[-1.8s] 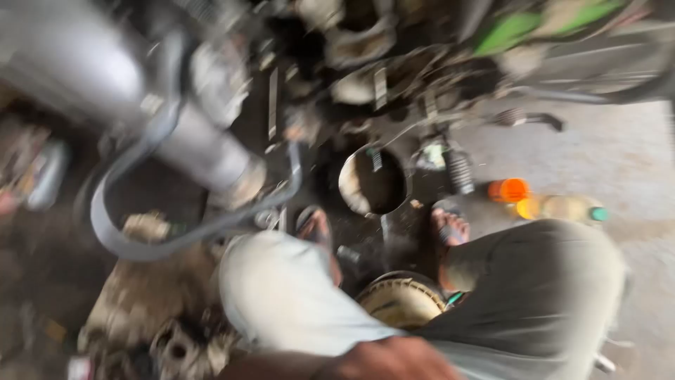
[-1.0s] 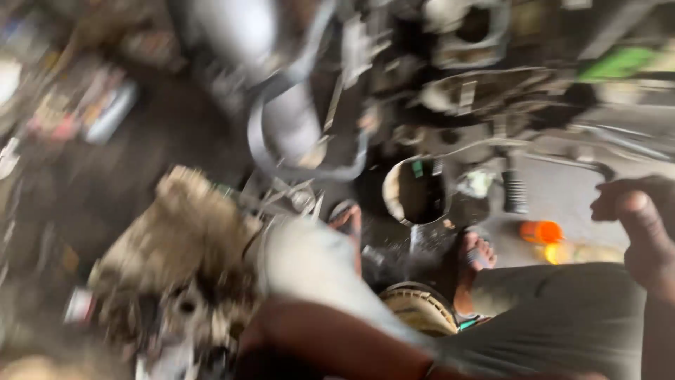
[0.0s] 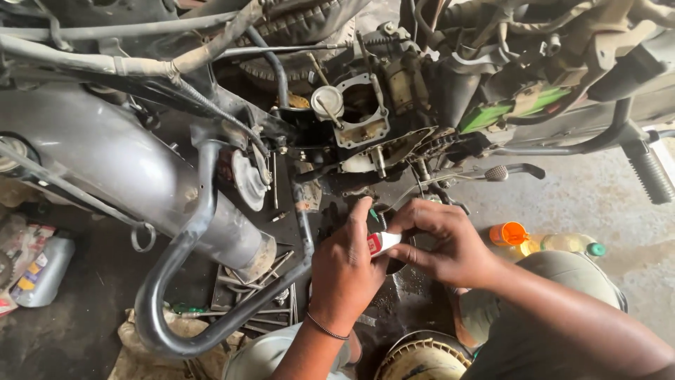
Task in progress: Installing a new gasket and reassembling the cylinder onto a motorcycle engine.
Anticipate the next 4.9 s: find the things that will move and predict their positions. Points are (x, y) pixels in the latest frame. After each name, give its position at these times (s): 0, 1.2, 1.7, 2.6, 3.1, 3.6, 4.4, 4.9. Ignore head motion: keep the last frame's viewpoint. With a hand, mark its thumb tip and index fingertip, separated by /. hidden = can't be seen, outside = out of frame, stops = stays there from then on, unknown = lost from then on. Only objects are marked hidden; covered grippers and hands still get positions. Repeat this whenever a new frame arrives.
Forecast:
red and white sealant carton: (382, 244) (430, 181) (431, 244) (418, 252) (415, 228) (374, 214) (357, 202) (348, 191)
left hand: (386, 247)/(366, 197) (366, 306)/(360, 298) (353, 317)/(331, 298) (479, 325)/(469, 300) (566, 260)/(522, 172) (378, 228)/(367, 208) (389, 208)/(356, 177) (373, 188)/(326, 155)
right hand: (393, 252)/(395, 235) (469, 177)/(494, 148) (429, 227)/(413, 206) (415, 240)/(395, 223) (431, 221)/(417, 203) (406, 215)/(427, 205) (394, 199)/(381, 187) (376, 207)/(364, 199)

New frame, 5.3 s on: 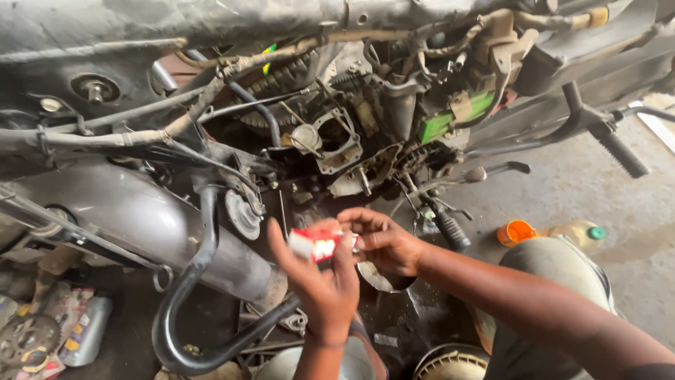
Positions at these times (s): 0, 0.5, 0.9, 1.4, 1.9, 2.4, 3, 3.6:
red and white sealant carton: (319, 244) (303, 238) (306, 238) (313, 235) (298, 249) (298, 252) (301, 251) (274, 250)
left hand: (342, 238)/(274, 219) (303, 234)/(260, 212) (308, 240)/(268, 214) (334, 228)/(286, 209) (268, 232)/(268, 202) (267, 238)/(270, 207) (283, 243)/(259, 228) (282, 232)/(262, 223)
right hand: (358, 242)/(340, 216) (354, 248)/(351, 240) (357, 242)/(350, 229) (345, 244)/(330, 246) (348, 282)/(339, 269) (346, 277)/(344, 265) (359, 266)/(342, 256) (388, 211)/(387, 212)

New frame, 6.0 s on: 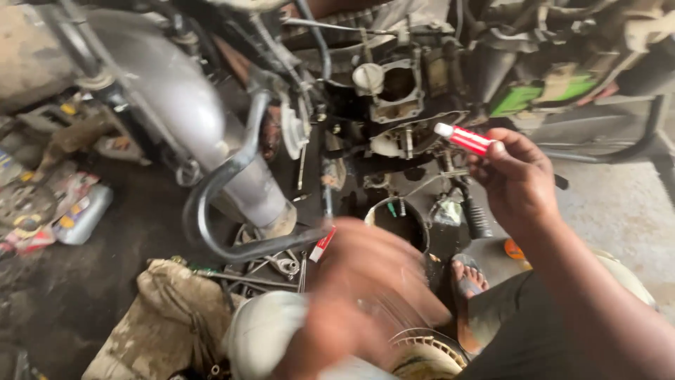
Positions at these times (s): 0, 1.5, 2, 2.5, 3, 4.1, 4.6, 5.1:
red sealant tube: (468, 140) (418, 209) (409, 219) (404, 212) (406, 216) (442, 245) (456, 243) (425, 214)
small white tube cap: (443, 130) hidden hidden (449, 192) (436, 199) (497, 248) (508, 250) (523, 204)
left hand: (274, 252)/(272, 248) (413, 208)/(413, 198) (424, 221)/(419, 205) (421, 217)/(415, 198) (423, 220)/(420, 198) (464, 249)/(462, 228) (475, 251)/(470, 229) (450, 221)/(439, 195)
right hand: (494, 143)/(491, 137) (437, 208)/(433, 199) (444, 206)/(439, 203) (440, 202)/(436, 197) (435, 208)/(431, 200) (469, 243)/(474, 228) (477, 246)/(477, 225) (486, 206)/(489, 191)

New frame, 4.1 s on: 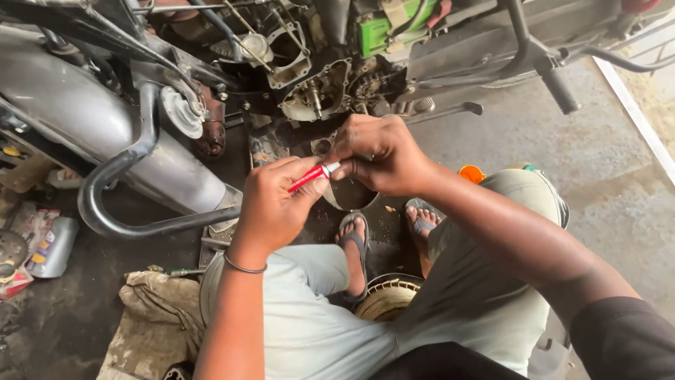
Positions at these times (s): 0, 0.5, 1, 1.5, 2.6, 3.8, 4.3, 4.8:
red sealant tube: (308, 179) (320, 176) (284, 155) (250, 152) (238, 156) (391, 106) (403, 95) (381, 104)
small white tube cap: (332, 167) (341, 165) (340, 124) (310, 149) hidden (304, 214) stops
left hand: (325, 179)/(324, 162) (335, 178)/(330, 161) (305, 156)/(296, 136) (267, 155)/(259, 140) (251, 153)/(239, 145) unknown
right hand: (334, 174)/(331, 159) (340, 175)/(336, 157) (339, 137)/(338, 124) (316, 157)/(313, 150) (282, 197)/(287, 200) (395, 122)/(386, 110) (403, 107)/(397, 98) (383, 117)/(379, 112)

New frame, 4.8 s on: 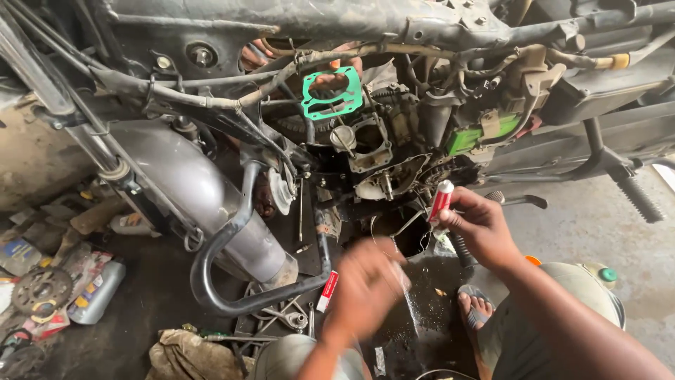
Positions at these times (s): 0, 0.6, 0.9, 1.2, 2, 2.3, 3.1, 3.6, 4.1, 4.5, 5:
red sealant tube: (441, 203) (435, 203) (438, 204) (435, 208) (432, 218) (426, 217) (425, 231) (423, 230) (405, 244) (379, 258) (353, 273)
green cylinder gasket: (332, 94) (327, 100) (364, 135) (372, 160) (362, 169) (374, 175) (367, 172) (363, 174) (318, 180) (269, 202) (260, 190)
left hand: (405, 281)/(395, 274) (320, 119)/(326, 112) (328, 175)/(337, 166) (332, 206)/(341, 197) (334, 210)/(346, 204) (345, 215)/(356, 210) (346, 214)/(358, 210) (345, 214)/(356, 211) (339, 215)/(350, 211) (310, 222)/(325, 220) (318, 225)/(322, 218)
right hand: (442, 215)/(438, 210) (434, 214)/(431, 200) (431, 214)/(428, 191) (427, 218)/(423, 194) (425, 226)/(424, 211) (420, 219)/(417, 203) (419, 232)/(418, 218) (418, 230)/(416, 211) (407, 252)/(401, 224) (372, 278)/(368, 278) (336, 283)/(336, 285)

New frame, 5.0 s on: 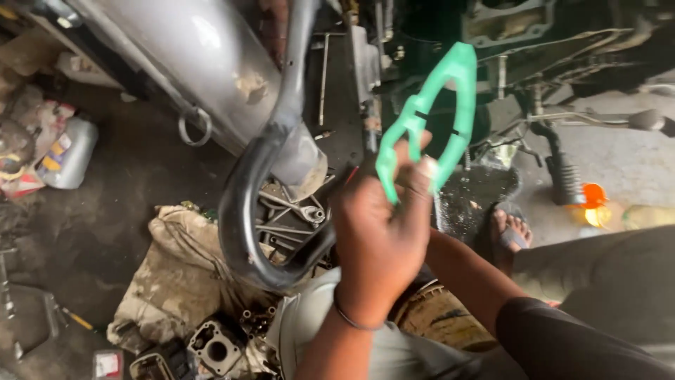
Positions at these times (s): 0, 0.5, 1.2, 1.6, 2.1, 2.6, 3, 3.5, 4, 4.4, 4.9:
red sealant tube: (419, 207) (376, 207) stops
green cylinder gasket: (430, 125) (408, 97) (465, 168) (485, 193) (501, 197) (485, 183) (471, 165) (507, 200) (501, 203) (494, 192) (513, 196)
left hand: (431, 163)/(430, 144) (406, 123)/(396, 102) (449, 155)/(446, 142) (494, 179)/(476, 173) (478, 173)/(466, 169) (438, 156)/(438, 150) (411, 148)/(410, 141) (527, 195)/(512, 165) (461, 168)/(467, 159) (436, 152)/(449, 137) (484, 177)/(454, 117)
right hand: (362, 188)/(360, 188) (420, 190)/(425, 183) (531, 145)/(540, 109) (503, 186)/(498, 168) (540, 166)/(538, 152) (541, 141)/(532, 152) (522, 141)/(527, 147) (516, 179)/(541, 162) (537, 152)/(558, 143) (564, 173)/(554, 143) (554, 166)/(543, 133)

